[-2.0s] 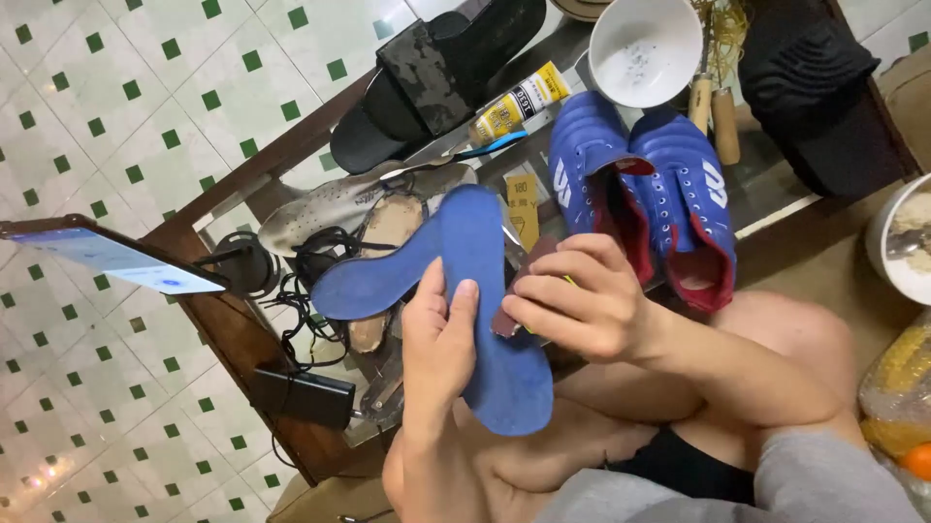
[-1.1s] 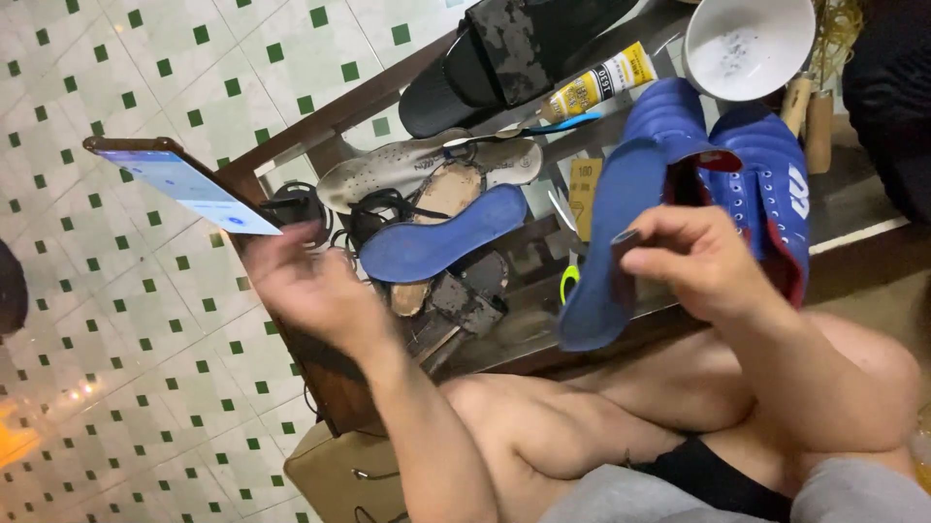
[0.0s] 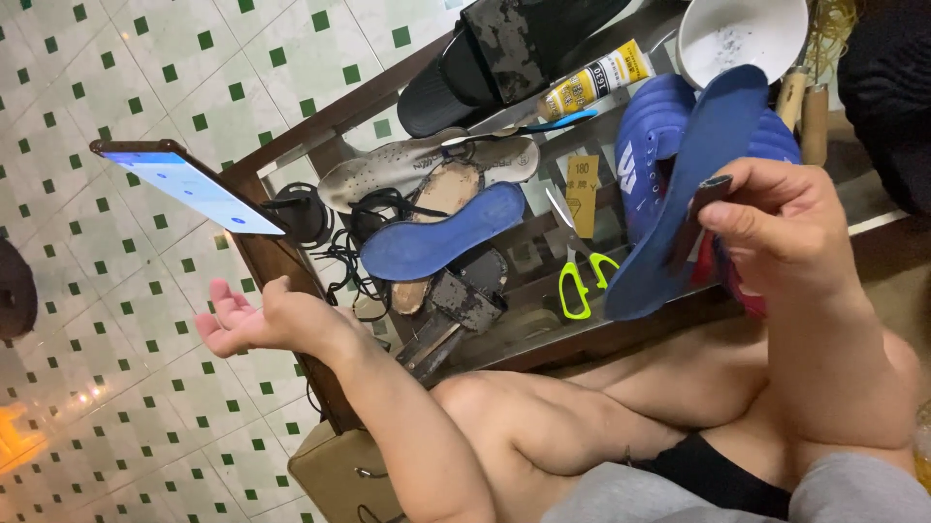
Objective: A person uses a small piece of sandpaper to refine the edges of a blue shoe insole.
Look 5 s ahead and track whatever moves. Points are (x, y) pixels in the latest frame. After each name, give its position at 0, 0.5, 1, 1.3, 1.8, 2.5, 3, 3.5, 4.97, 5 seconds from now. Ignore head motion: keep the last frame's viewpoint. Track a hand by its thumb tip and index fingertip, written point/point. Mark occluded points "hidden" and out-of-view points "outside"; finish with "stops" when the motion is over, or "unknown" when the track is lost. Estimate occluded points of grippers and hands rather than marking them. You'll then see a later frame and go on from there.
blue shoe insole: (687, 192) (706, 184) (716, 178) (717, 178) (719, 179) (732, 172) (726, 173) (690, 206) (606, 268) (607, 268)
small folded reddish-brown sandpaper: (697, 221) (718, 214) (729, 209) (729, 209) (732, 208) (744, 202) (736, 205) hidden (633, 266) (640, 255)
left hand: (280, 292)/(204, 309) (273, 256)/(258, 248) (254, 248)/(239, 244) (258, 244)/(238, 244) (254, 237)/(239, 244) (248, 263)/(217, 244) (246, 238)/(211, 204) (368, 237)/(359, 213) (536, 248)/(631, 221) (539, 245)/(636, 214)
right hand: (715, 214)/(709, 204) (735, 207)/(734, 196) (755, 202)/(750, 186) (753, 201)/(748, 188) (753, 201)/(749, 191) (767, 196)/(763, 183) (758, 195)/(754, 182) (732, 211)/(718, 202) (618, 347)/(604, 277) (613, 348)/(603, 281)

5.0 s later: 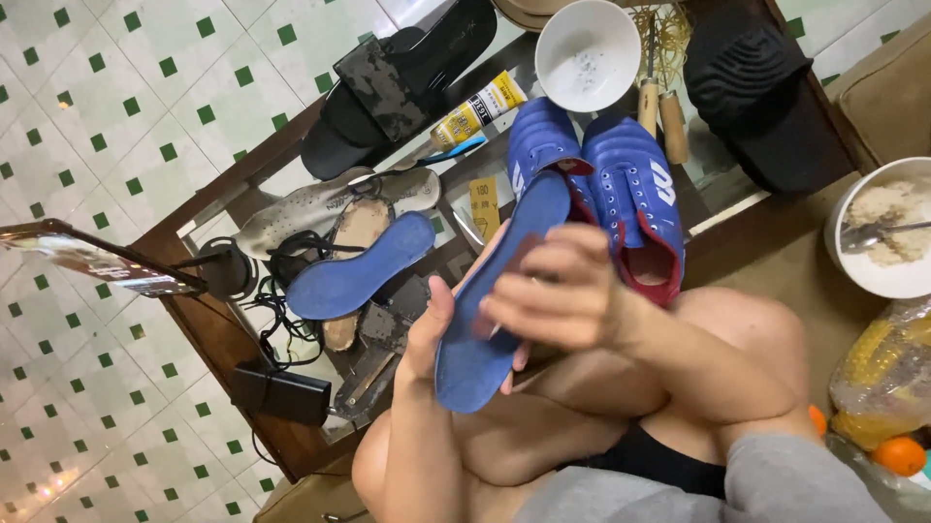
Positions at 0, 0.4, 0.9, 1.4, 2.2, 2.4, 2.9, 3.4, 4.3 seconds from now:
blue shoe insole: (495, 291) (502, 298) (513, 289) (510, 302) (508, 294) (507, 301) (493, 300) (510, 301) (496, 310)
small folded reddish-brown sandpaper: (512, 276) (538, 243) (524, 272) (554, 217) (520, 290) (555, 210) (554, 242) (539, 236) (564, 214)
left hand: (424, 279)/(518, 237) (430, 281)/(521, 237) (451, 281)/(522, 254) (442, 293)/(524, 240) (450, 294)/(507, 252) (438, 292)/(520, 237) (432, 294)/(508, 235) (450, 295)/(523, 267) (428, 317)/(525, 255)
right hand: (497, 364)/(487, 304) (514, 322)/(513, 266) (511, 355)/(489, 316) (542, 248)/(524, 241) (492, 342)/(484, 333) (531, 229)/(535, 222) (517, 283)/(516, 271) (493, 288)/(510, 261) (570, 226)/(558, 220)

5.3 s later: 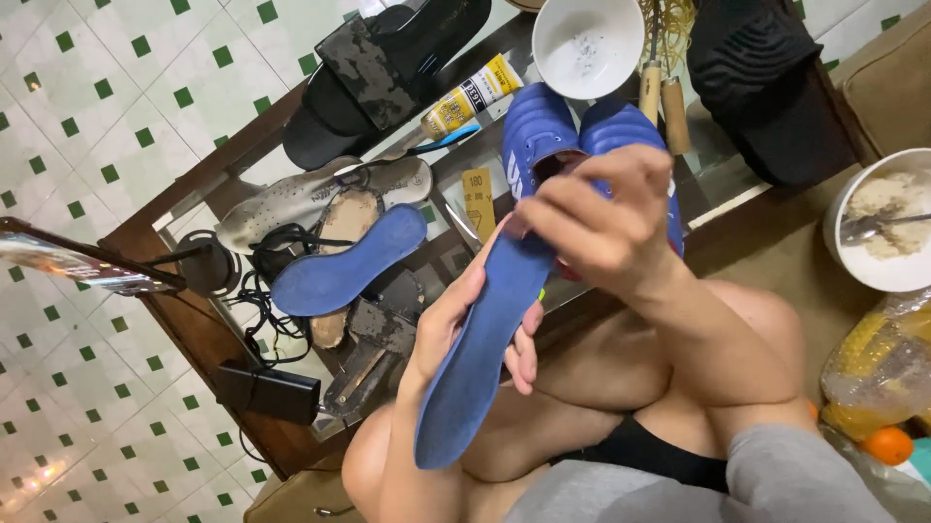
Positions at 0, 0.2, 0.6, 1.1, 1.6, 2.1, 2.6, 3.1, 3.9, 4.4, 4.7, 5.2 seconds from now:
blue shoe insole: (487, 337) (486, 338) (481, 340) (472, 328) (476, 332) (470, 338) (467, 330) (472, 330) (469, 335) (467, 334) (439, 274) (511, 186)
small folded reddish-brown sandpaper: (538, 203) (529, 229) (528, 200) (518, 240) (537, 193) (513, 244) (526, 219) (505, 263) (507, 245) (532, 192) (519, 313) (581, 249)
left hand: (474, 268)/(516, 219) (473, 266)/(511, 215) (466, 270)/(502, 212) (463, 255)/(498, 197) (467, 262)/(506, 212) (465, 259)/(503, 207) (456, 260)/(488, 208) (464, 259)/(496, 214) (463, 256)/(493, 212) (459, 260)/(491, 217) (389, 288)/(409, 233) (221, 312)/(153, 315)
right hand: (514, 201)/(518, 200) (492, 290)/(499, 243) (505, 210)/(503, 203) (477, 304)/(494, 276) (511, 237)/(522, 209) (478, 312)/(479, 285) (502, 237)/(513, 234) (480, 303)/(480, 311) (483, 291)/(479, 283) (521, 212)/(522, 208) (537, 338)/(522, 330) (579, 246)/(573, 243)

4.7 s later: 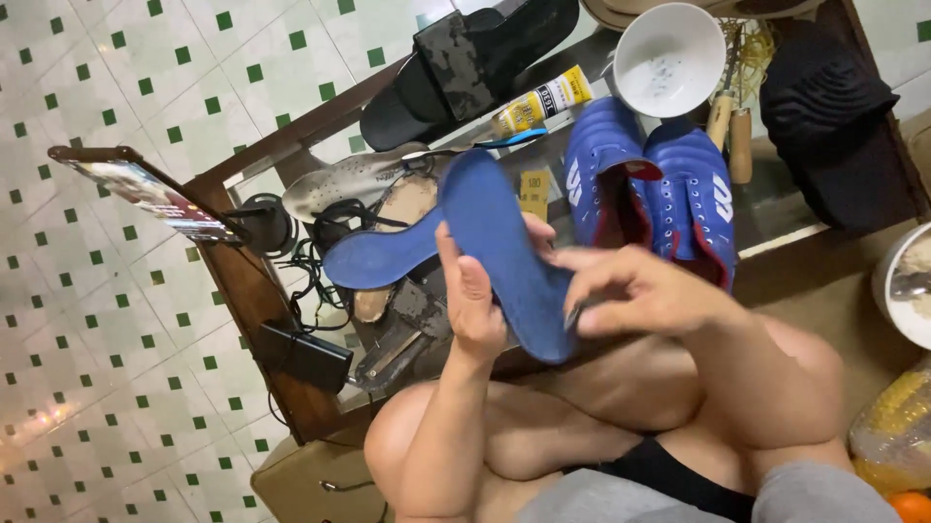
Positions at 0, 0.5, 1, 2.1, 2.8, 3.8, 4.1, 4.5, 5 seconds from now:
blue shoe insole: (508, 257) (583, 184) (617, 158) (638, 148) (638, 144) (548, 199) (481, 249) (510, 278) (520, 294)
small folded reddish-brown sandpaper: (576, 308) (645, 255) (672, 246) (688, 240) (690, 239) (616, 275) (542, 301) (566, 263) (580, 241)
left hand: (467, 260)/(489, 212) (279, 268)/(219, 261) (258, 268)/(227, 241) (238, 255)/(174, 231) (230, 249)/(159, 238) (352, 261)/(346, 218) (457, 241)/(508, 204) (469, 232)/(534, 261) (498, 247)/(538, 270)
right hand: (591, 335)/(576, 325) (643, 252)/(638, 248) (667, 233)/(663, 227) (683, 226)/(679, 220) (686, 221)/(683, 215) (610, 271)/(601, 267) (546, 310)/(537, 306) (572, 255)/(561, 258) (575, 299)/(556, 285)

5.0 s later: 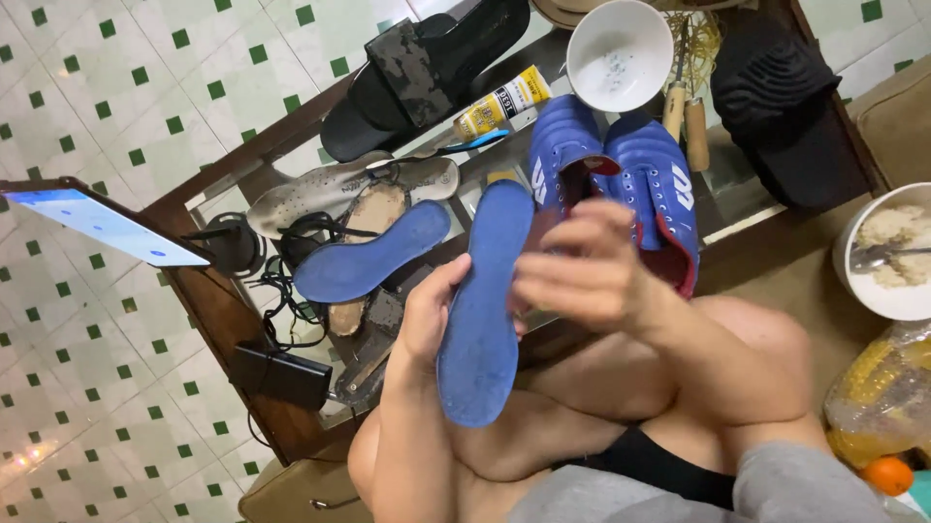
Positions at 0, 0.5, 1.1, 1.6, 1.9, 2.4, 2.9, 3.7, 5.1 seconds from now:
blue shoe insole: (487, 302) (488, 314) (486, 309) (504, 310) (504, 305) (512, 312) (507, 318) (518, 291) (555, 319)
small folded reddish-brown sandpaper: (535, 247) (548, 231) (516, 291) (547, 221) (531, 251) (572, 203) (577, 217) (573, 202) (584, 210)
left hand: (461, 257)/(504, 277) (480, 262)/(518, 274) (478, 255)/(494, 248) (497, 268)/(532, 256) (492, 267)/(527, 233) (498, 264)/(539, 244) (501, 261)/(533, 222) (512, 286)/(536, 234) (557, 314)/(543, 199)
right hand: (533, 305)/(517, 291) (526, 268)/(524, 261) (495, 348)/(494, 343) (524, 248)/(522, 252) (507, 290)/(510, 283) (544, 247)/(536, 227) (530, 255)/(536, 253) (590, 192)/(565, 205) (570, 268)/(549, 216)

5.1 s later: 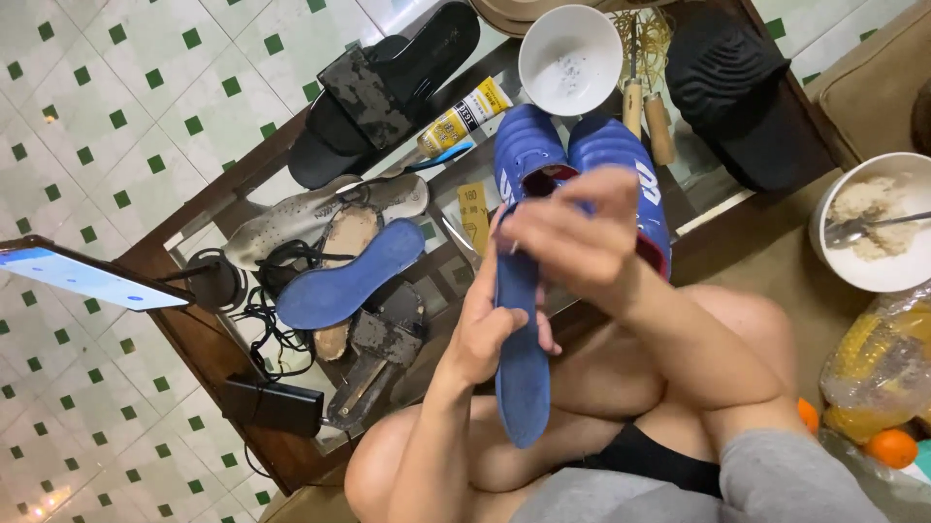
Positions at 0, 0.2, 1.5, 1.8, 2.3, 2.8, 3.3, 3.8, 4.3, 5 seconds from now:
blue shoe insole: (519, 323) (515, 315) (458, 345) (454, 349) (441, 343) (452, 353) (452, 358) (473, 357) (468, 350) (476, 246)
small folded reddish-brown sandpaper: (529, 215) (537, 224) (535, 195) (537, 195) (552, 198) (533, 214) (546, 198) (534, 212) (523, 227) (517, 295)
left hand: (521, 318)/(499, 206) (517, 315)/(491, 201) (453, 322)/(487, 258) (449, 326)/(488, 265) (435, 315)/(475, 274) (455, 324)/(498, 281) (454, 329)/(492, 268) (474, 332)/(517, 273) (470, 329)/(490, 239) (213, 279)/(152, 290)
right hand: (519, 273)/(499, 223) (529, 251)/(505, 244) (507, 225)/(509, 221) (500, 227)/(507, 228) (515, 234)/(520, 237) (492, 252)/(504, 249) (504, 238)/(514, 235) (499, 250)/(502, 245) (510, 241)/(497, 254) (505, 298)/(504, 295)

